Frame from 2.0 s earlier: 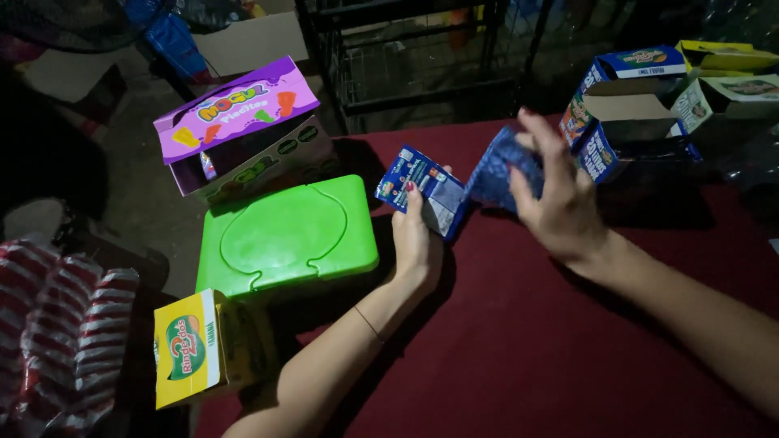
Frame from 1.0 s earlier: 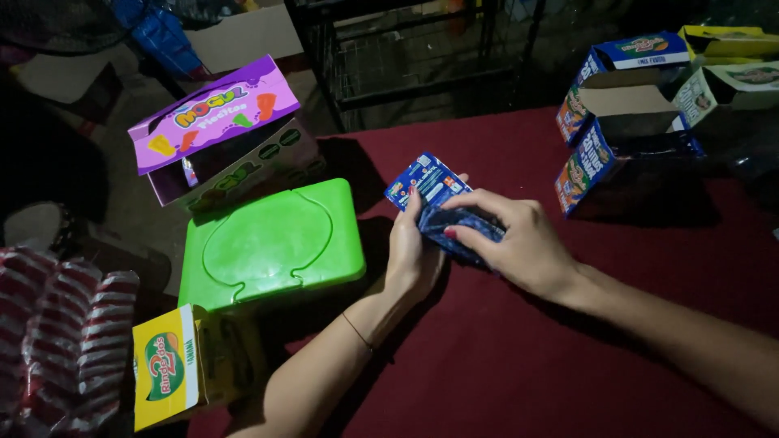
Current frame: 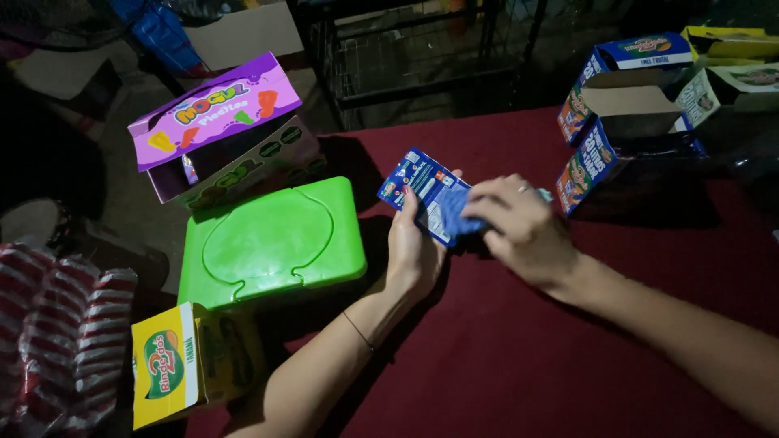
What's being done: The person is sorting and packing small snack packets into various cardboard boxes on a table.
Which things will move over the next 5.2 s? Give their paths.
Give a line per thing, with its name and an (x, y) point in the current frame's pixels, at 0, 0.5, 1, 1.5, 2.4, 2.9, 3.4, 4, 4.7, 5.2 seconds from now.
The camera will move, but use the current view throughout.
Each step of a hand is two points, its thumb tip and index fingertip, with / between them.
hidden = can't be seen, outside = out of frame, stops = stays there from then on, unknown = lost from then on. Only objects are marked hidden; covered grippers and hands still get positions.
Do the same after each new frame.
blue drink mix packet: (427, 196) (427, 198) (426, 197) (427, 197) (440, 197) (448, 206) (468, 206) (471, 215) (472, 210) (433, 194)
blue patterned cloth: (467, 209) (479, 214) (472, 195) (470, 224) (481, 200) (483, 197) (492, 217) (496, 187) (494, 162) (463, 216)
left hand: (402, 186)/(442, 175) (398, 188)/(446, 175) (398, 188)/(437, 177) (401, 188)/(442, 175) (412, 182)/(459, 177) (402, 182)/(463, 173) (398, 186)/(478, 190) (417, 183)/(476, 181) (439, 189)/(464, 179) (394, 187)/(443, 180)
right hand: (489, 223)/(470, 211) (464, 251)/(446, 244) (490, 209)/(468, 194) (462, 254)/(437, 231) (473, 228)/(450, 194) (479, 220)/(452, 184) (464, 251)/(435, 217) (487, 219)/(452, 173) (513, 187)/(490, 150) (446, 253)/(435, 206)

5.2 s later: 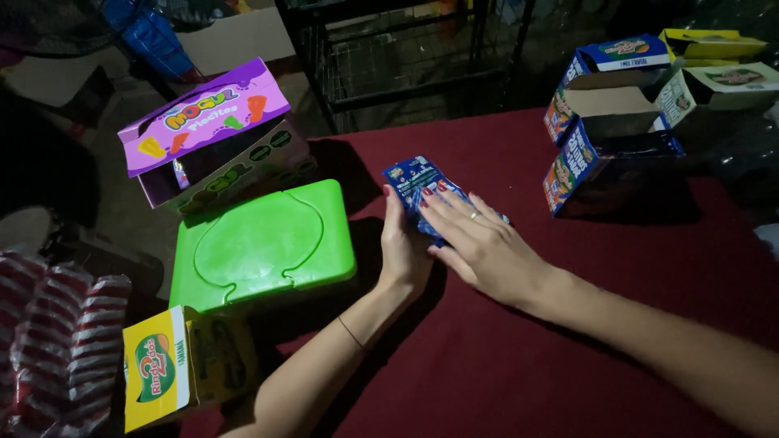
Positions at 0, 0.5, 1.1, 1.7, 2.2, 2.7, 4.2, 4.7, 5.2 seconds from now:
blue drink mix packet: (424, 195) (438, 175) (410, 192) (408, 197) (417, 194) (425, 191) (447, 196) (459, 226) (455, 217)
blue patterned cloth: (453, 217) (497, 196) (446, 215) (453, 226) (465, 230) (464, 212) (457, 214) (467, 185) (495, 195)
left hand: (384, 189)/(433, 181) (444, 195)/(450, 182) (407, 194)/(424, 181) (394, 196)/(417, 185) (397, 189)/(428, 190) (373, 188)/(445, 180) (372, 185)/(446, 168) (437, 202)/(465, 208) (431, 195)/(440, 189)
right hand: (437, 253)/(425, 207) (480, 176)/(476, 169) (465, 231)/(435, 214) (457, 249)/(433, 229) (448, 266)/(422, 239) (439, 260)/(421, 218) (423, 292)/(415, 215) (456, 213)/(449, 170) (467, 204)/(471, 165)

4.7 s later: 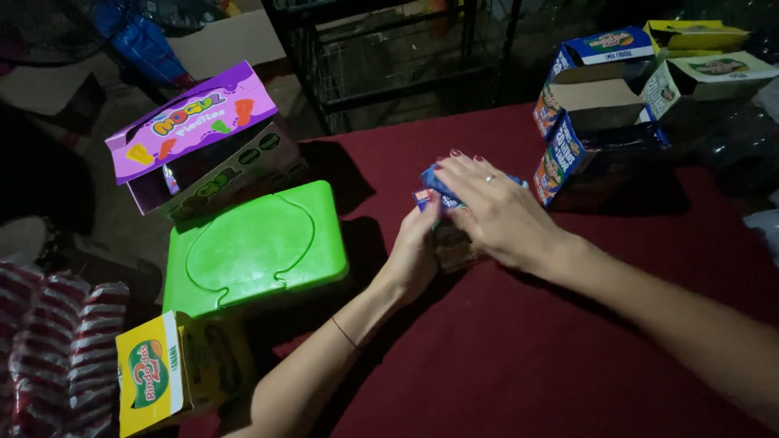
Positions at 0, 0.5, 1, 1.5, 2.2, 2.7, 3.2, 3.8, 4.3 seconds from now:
blue drink mix packet: (450, 224) (446, 215) (485, 196) (615, 82) hidden hidden hidden hidden hidden
blue patterned cloth: (456, 183) (485, 192) (481, 200) stops
left hand: (428, 200)/(456, 206) (422, 194)/(431, 187) (456, 208)/(444, 191) (452, 204)/(458, 185) (443, 195)/(461, 186) (442, 195)/(461, 186) (443, 195)/(461, 187) (436, 193)/(460, 187) (436, 193)/(459, 186)
right hand: (446, 212)/(438, 168) (457, 201)/(460, 163) (504, 203)/(489, 164) (632, 91)/(638, 77) (658, 119)/(623, 96) (622, 133)/(595, 120) (619, 64)/(613, 40) (657, 57)/(671, 23) (644, 147)/(634, 130)

